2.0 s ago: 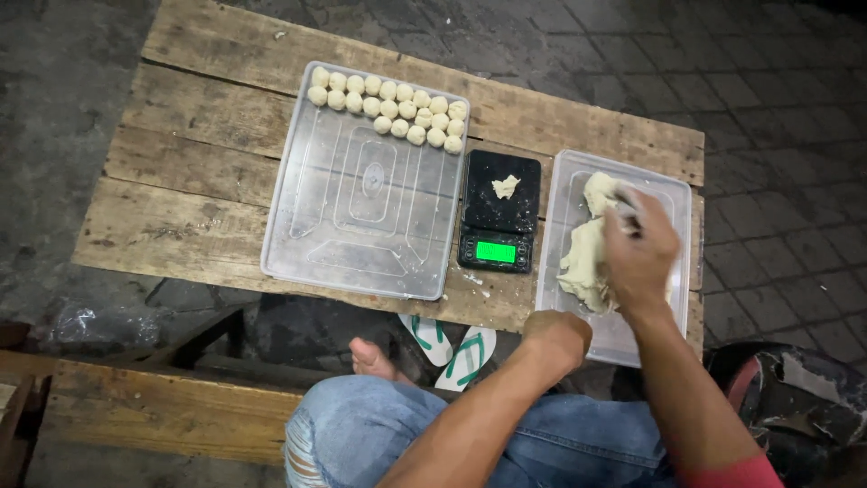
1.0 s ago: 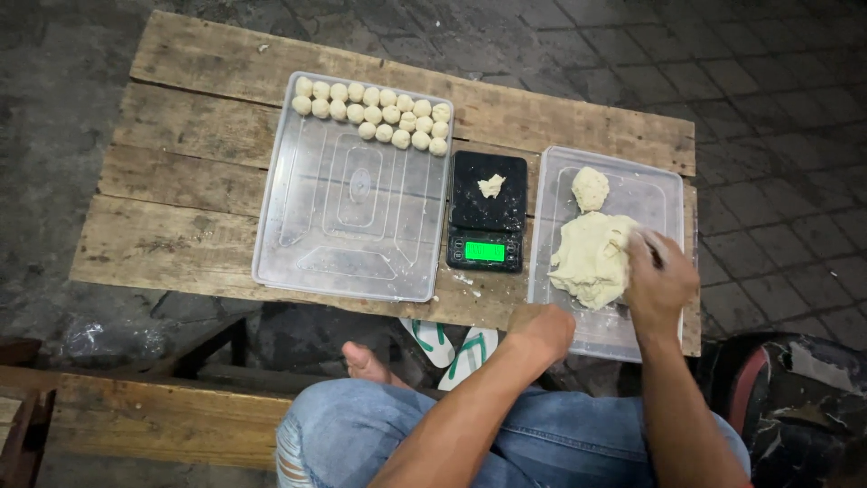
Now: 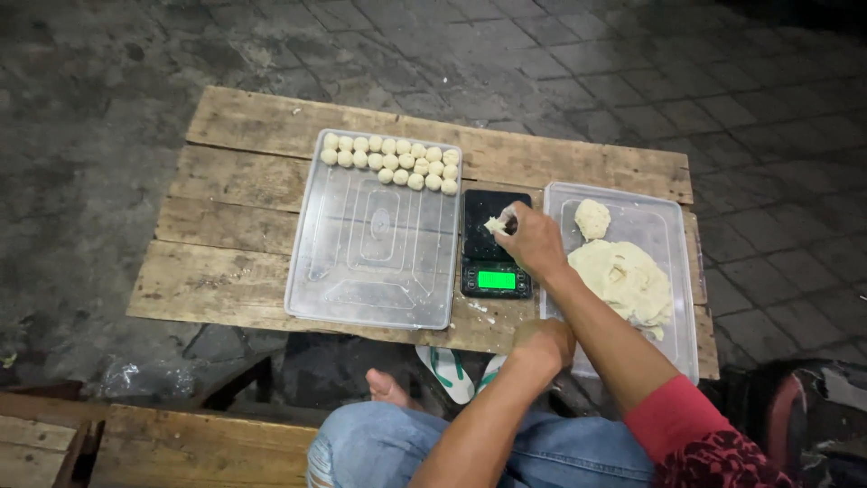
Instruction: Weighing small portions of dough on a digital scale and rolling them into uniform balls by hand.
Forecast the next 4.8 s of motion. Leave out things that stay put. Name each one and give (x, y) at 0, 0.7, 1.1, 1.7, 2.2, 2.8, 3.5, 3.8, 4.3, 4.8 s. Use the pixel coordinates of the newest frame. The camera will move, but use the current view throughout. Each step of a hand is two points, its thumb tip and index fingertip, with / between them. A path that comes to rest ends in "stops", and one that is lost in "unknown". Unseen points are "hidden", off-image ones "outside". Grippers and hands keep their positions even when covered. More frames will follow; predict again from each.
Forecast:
small dough portion: (496, 224) (582, 329) (567, 322) (575, 316) (576, 320) (582, 316) (593, 318) (606, 323) hidden hidden
left hand: (564, 341)/(559, 348) (575, 335)/(574, 341) (568, 325)/(569, 323) (577, 317)/(575, 312) (579, 314)/(572, 314) (578, 320)/(567, 314) (598, 323)/(581, 304) (614, 323)/(586, 292) (590, 316)/(596, 309) (566, 304)/(606, 293)
right hand: (491, 233)/(503, 223) (580, 330)/(582, 316) (568, 330)/(571, 317) (576, 320)/(582, 307) (578, 327)/(573, 314) (575, 325)/(593, 315) (596, 316)/(591, 306) (605, 319)/(605, 317) (609, 341)/(610, 311) (572, 379)/(586, 305)

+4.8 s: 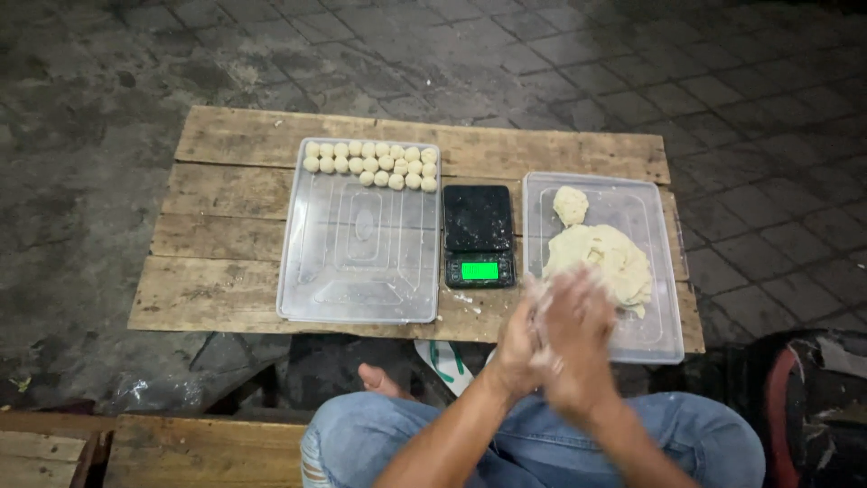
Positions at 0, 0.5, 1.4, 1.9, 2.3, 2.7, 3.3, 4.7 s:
small dough portion: hidden hidden (528, 314) (536, 383) (372, 219) (345, 167) (353, 167) (356, 164)
left hand: (537, 282)/(576, 269) (545, 301)/(564, 294) (524, 280)/(548, 294) (580, 395)/(568, 370) (392, 224)/(365, 201) (343, 173)/(337, 153) (356, 175)/(348, 164) (586, 309)/(593, 270)
right hand: (537, 348)/(548, 278) (524, 327)/(525, 267) (604, 305)/(621, 253) (678, 326)/(687, 300) (663, 318)/(676, 303) (663, 294)/(663, 284) (654, 281)/(654, 275) (571, 177)/(581, 175)

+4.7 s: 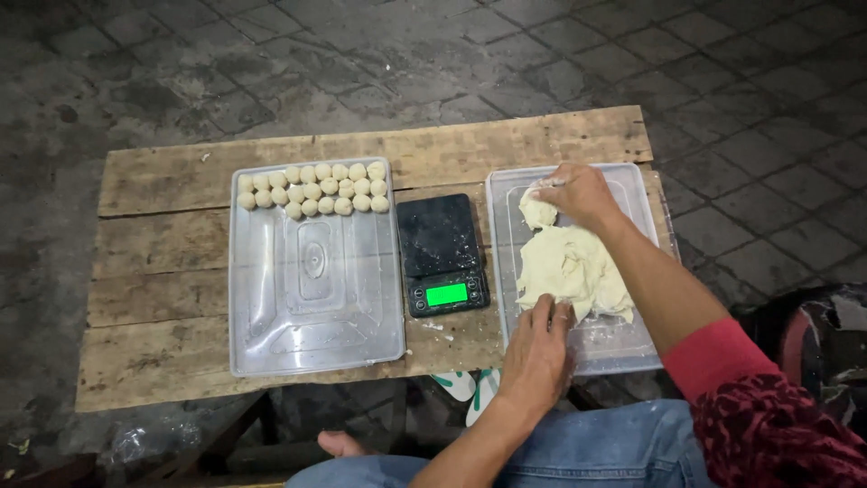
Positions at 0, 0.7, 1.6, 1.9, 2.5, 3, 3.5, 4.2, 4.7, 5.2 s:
left hand: (560, 350)/(563, 307) (548, 358)/(560, 325) (563, 358)/(562, 324) (552, 356)/(560, 328) (558, 363)/(560, 327) (565, 367)/(559, 331) (560, 368)/(558, 330) (561, 364)/(558, 331) (555, 356)/(559, 327) (553, 356)/(554, 325)
right hand: (532, 193)/(545, 187) (546, 204)/(565, 188) (541, 217)/(557, 217) (546, 212)/(549, 210) (536, 215)/(547, 196) (562, 217)/(565, 202) (567, 212)/(576, 196) (527, 208)/(544, 194) (569, 207)/(590, 198) (586, 265)/(598, 255)

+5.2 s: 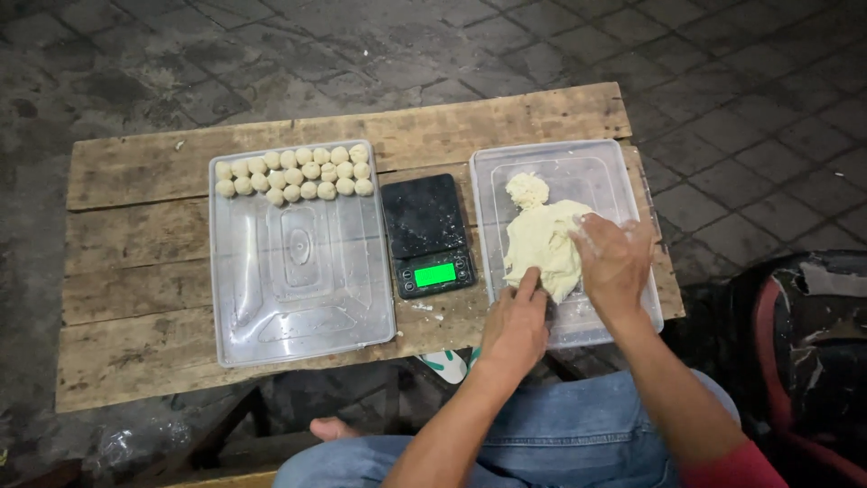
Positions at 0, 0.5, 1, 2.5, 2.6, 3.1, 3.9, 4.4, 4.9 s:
large dough mass: (553, 245) (574, 247) (589, 241) (591, 243) (589, 242) (582, 246) (588, 240) (586, 245) (580, 247)
left hand: (540, 326)/(540, 297) (559, 287)/(551, 284) (596, 283)/(596, 249) (584, 270)/(533, 231) (577, 261)/(536, 232) (575, 270)/(542, 244) (593, 249)/(562, 233) (580, 252)/(552, 228) (577, 268)/(522, 247)
right hand: (570, 236)/(581, 226) (588, 266)/(614, 256) (594, 260)/(619, 241) (587, 266)/(640, 242) (583, 270)/(643, 242) (592, 251)/(611, 239) (598, 270)/(617, 252) (568, 275)/(615, 221) (576, 239)/(589, 223)

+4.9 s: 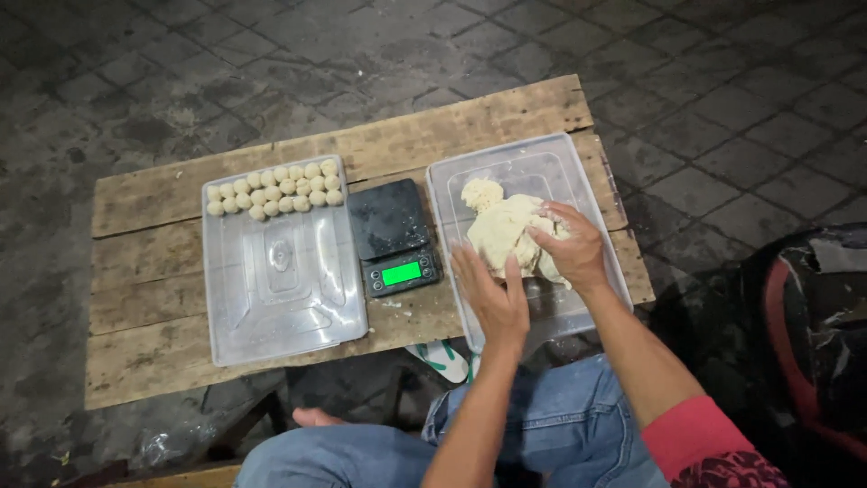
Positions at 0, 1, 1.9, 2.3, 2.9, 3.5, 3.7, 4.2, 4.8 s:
left hand: (511, 255)/(464, 239) (514, 267)/(478, 234) (552, 229)/(540, 212) (546, 255)/(546, 225) (563, 270)/(553, 236) (540, 280)/(509, 229) (531, 292)/(482, 269) (524, 293)/(483, 267) (518, 288)/(489, 280)
right hand: (528, 229)/(540, 213) (525, 235)/(538, 208) (556, 213)/(558, 187) (527, 238)/(541, 207) (566, 242)/(560, 206) (532, 217)/(548, 196) (547, 207)/(554, 187) (555, 287)/(581, 259) (547, 295)/(575, 280)

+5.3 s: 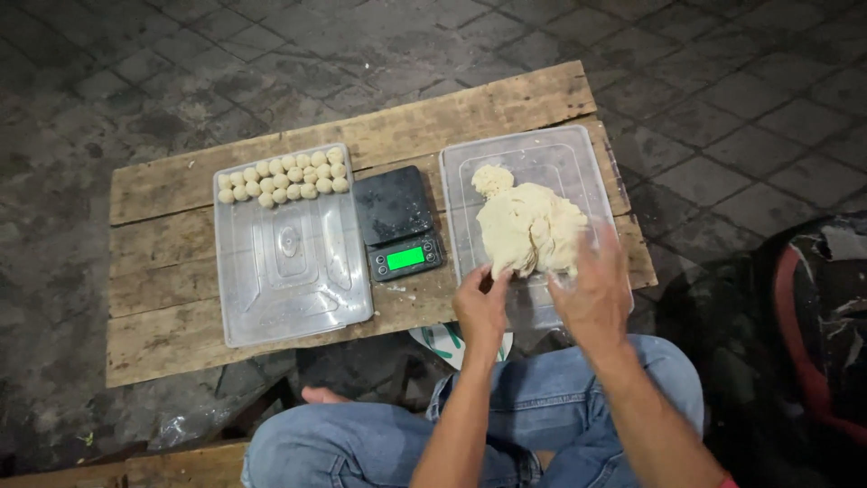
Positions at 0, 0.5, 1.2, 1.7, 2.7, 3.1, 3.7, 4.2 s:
small dough portion: hidden (489, 270) (498, 281) (483, 270) (491, 262) (503, 255) (506, 251) (518, 252)
left hand: (508, 270)/(490, 265) (502, 266)/(486, 262) (511, 284)/(500, 276) (501, 289)/(485, 268) (497, 258)/(494, 252) (491, 264)/(498, 251) (487, 257)/(490, 249) (499, 272)/(503, 252)
right hand: (548, 280)/(576, 238) (505, 268)/(498, 257) (515, 258)/(499, 243) (512, 263)/(496, 239) (512, 255)/(510, 233) (499, 262)/(509, 243) (517, 252)/(527, 238) (512, 258)/(531, 239)

